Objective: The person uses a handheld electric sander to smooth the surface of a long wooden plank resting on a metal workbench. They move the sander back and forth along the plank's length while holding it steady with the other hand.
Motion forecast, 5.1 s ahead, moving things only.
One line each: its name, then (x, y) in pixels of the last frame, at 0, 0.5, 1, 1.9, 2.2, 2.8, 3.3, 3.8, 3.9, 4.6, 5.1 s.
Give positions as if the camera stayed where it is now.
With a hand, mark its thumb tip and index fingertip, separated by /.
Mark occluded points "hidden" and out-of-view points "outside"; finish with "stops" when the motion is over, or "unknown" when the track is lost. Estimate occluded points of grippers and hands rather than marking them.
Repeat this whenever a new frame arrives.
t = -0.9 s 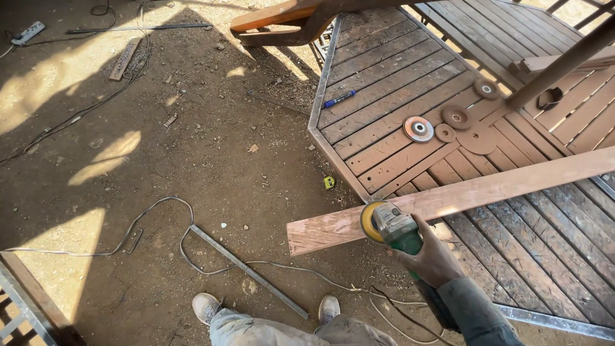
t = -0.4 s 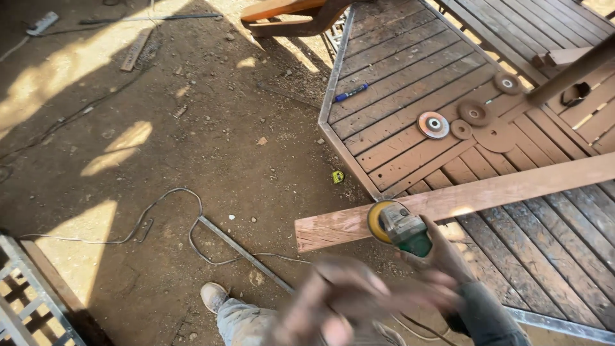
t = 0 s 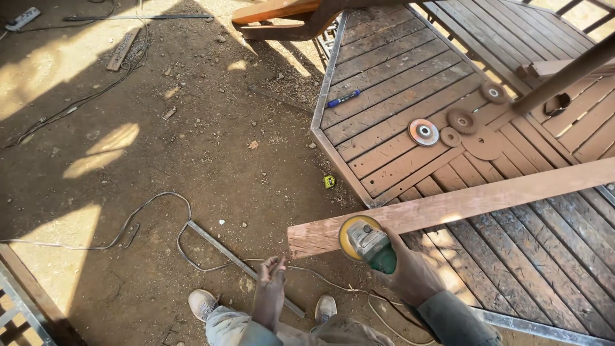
green angle grinder with yellow sanding disc: (371, 246) (356, 246) (346, 252) (343, 246) (360, 240) (348, 242) (340, 241) (325, 254) (332, 254) (336, 249) (330, 247)
left hand: (281, 265)/(281, 258) (290, 278)/(285, 260) (293, 287)/(287, 261) (293, 287)/(287, 259) (292, 286)/(287, 259) (292, 290)/(287, 259) (293, 288)/(288, 259) (292, 290)/(286, 259) (291, 290)/(286, 258) (277, 296)/(266, 264) (277, 298)/(268, 267)
right hand: (369, 274)/(384, 226) (354, 274)/(368, 222) (348, 282)/(359, 226) (347, 277)/(356, 220) (360, 270)/(370, 214) (352, 273)/(360, 216) (345, 272)/(350, 217) (331, 285)/(337, 227) (338, 286)/(342, 228) (340, 282)/(344, 225) (333, 278)/(335, 221)

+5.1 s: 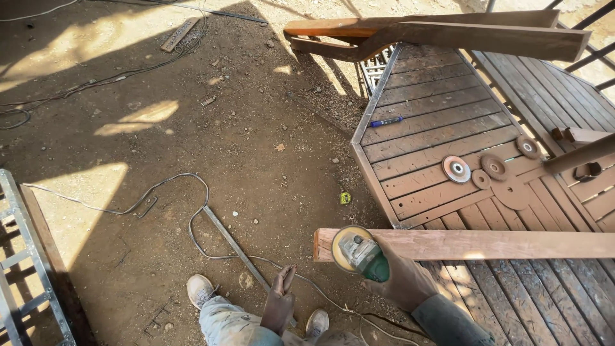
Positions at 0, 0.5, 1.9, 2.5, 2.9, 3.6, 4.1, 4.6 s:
green angle grinder with yellow sanding disc: (363, 257) (353, 255) (360, 251) (353, 256) (374, 256) (383, 259) (384, 265) (441, 253)
left hand: (294, 297)/(289, 266) (311, 297)/(308, 262) (311, 299)/(310, 262) (310, 299)/(307, 262) (307, 298)/(306, 262) (309, 297)/(307, 262) (293, 291)/(286, 259) (318, 286)/(322, 247)
right hand: (361, 287)/(372, 233) (354, 285)/(364, 232) (362, 282)/(372, 231) (358, 291)/(369, 236) (373, 290)/(385, 237) (380, 292)/(397, 241) (385, 298)/(398, 247) (436, 280)/(454, 235)

